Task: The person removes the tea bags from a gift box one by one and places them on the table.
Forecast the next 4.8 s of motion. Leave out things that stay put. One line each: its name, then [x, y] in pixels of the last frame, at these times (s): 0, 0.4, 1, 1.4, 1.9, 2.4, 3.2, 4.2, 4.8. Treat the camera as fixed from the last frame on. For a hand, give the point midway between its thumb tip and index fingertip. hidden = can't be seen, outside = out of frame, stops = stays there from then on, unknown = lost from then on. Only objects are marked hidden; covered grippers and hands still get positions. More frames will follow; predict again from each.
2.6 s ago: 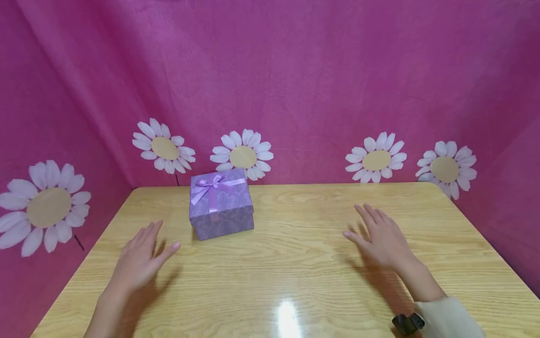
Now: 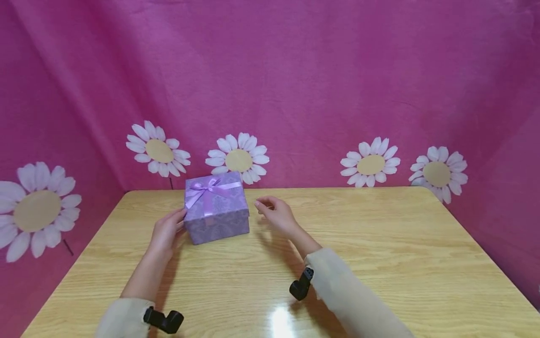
purple gift box base: [219, 228] [219, 228] [219, 228] [224, 232] [232, 241] [239, 249] [249, 262] [273, 279] [279, 287]
purple box lid with ribbon bow: [216, 197] [216, 197] [216, 197] [220, 200] [231, 207] [237, 215] [250, 226] [272, 241] [278, 247]
left hand: [194, 207] [191, 205] [195, 204] [201, 208] [209, 214] [214, 220] [224, 229] [242, 244] [247, 249]
right hand: [260, 200] [255, 193] [248, 196] [253, 199] [264, 207] [271, 216] [285, 229] [308, 243] [315, 249]

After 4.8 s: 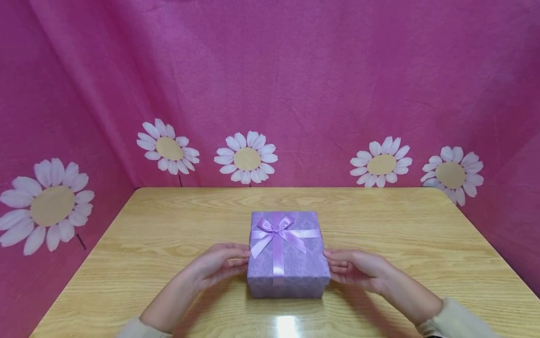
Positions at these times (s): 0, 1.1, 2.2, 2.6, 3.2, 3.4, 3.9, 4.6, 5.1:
purple box lid with ribbon bow: [287, 247] [287, 247] [286, 246] [286, 247] [286, 242] [286, 239] [281, 228] [244, 201] [209, 193]
left hand: [255, 248] [255, 248] [255, 248] [255, 248] [254, 245] [253, 242] [245, 230] [210, 206] [179, 198]
right hand: [324, 249] [324, 250] [324, 250] [324, 250] [325, 247] [325, 245] [318, 232] [288, 209] [252, 202]

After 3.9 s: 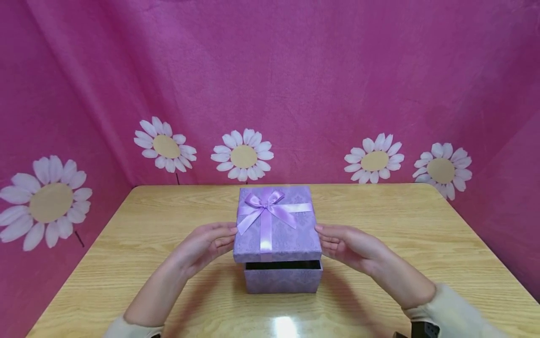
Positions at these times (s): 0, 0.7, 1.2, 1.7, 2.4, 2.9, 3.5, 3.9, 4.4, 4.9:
purple box lid with ribbon bow: [277, 223] [241, 197] [207, 189] [183, 199] [172, 227] [173, 236] [171, 246] [172, 252] stops
left hand: [243, 225] [207, 202] [177, 194] [153, 205] [144, 228] [145, 236] [144, 246] [147, 251] [147, 255] [148, 256]
right hand: [313, 226] [284, 204] [248, 198] [222, 212] [208, 239] [207, 248] [204, 255] [204, 260] stops

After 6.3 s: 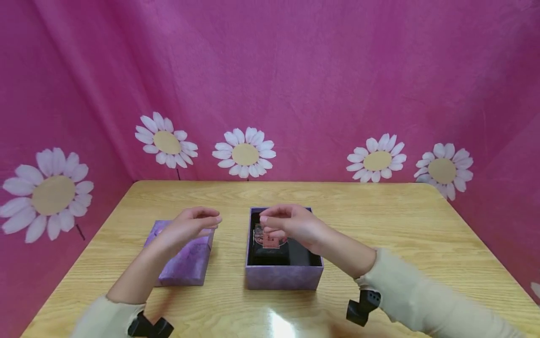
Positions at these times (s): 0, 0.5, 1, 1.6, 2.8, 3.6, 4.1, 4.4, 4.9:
red and black tea bag packet: [271, 242] [271, 242] [271, 242] [271, 245] [264, 237] [265, 238] [279, 240] [286, 238] [298, 224]
left hand: [226, 215] [248, 225] [257, 232] stops
right hand: [265, 218] [281, 219] [282, 227] [282, 233] [273, 224] [269, 233] [282, 238] [290, 237] [299, 220]

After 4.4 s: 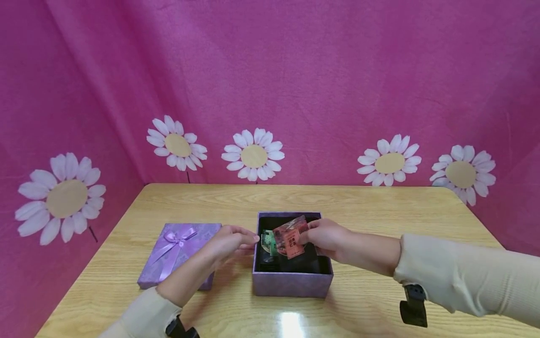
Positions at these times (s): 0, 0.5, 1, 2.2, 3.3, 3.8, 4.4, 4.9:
red and black tea bag packet: [294, 239] [303, 225] [320, 206] [337, 206] [334, 214] [335, 214] stops
right hand: [297, 238] [307, 221] [324, 204] [339, 205] [341, 214] [345, 213] stops

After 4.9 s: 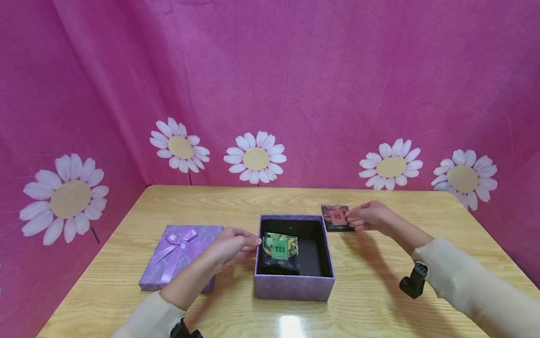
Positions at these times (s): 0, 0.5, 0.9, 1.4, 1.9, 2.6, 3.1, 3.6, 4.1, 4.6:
green and black tea bag packet: [279, 252] [279, 252] [279, 252] [279, 252] [279, 252] [279, 252] [279, 251] [277, 251] [272, 246] [272, 244]
right hand: [346, 213] [330, 211] [322, 208] [312, 208] [300, 216] [291, 233] [291, 240] [290, 234] [278, 234] [272, 242]

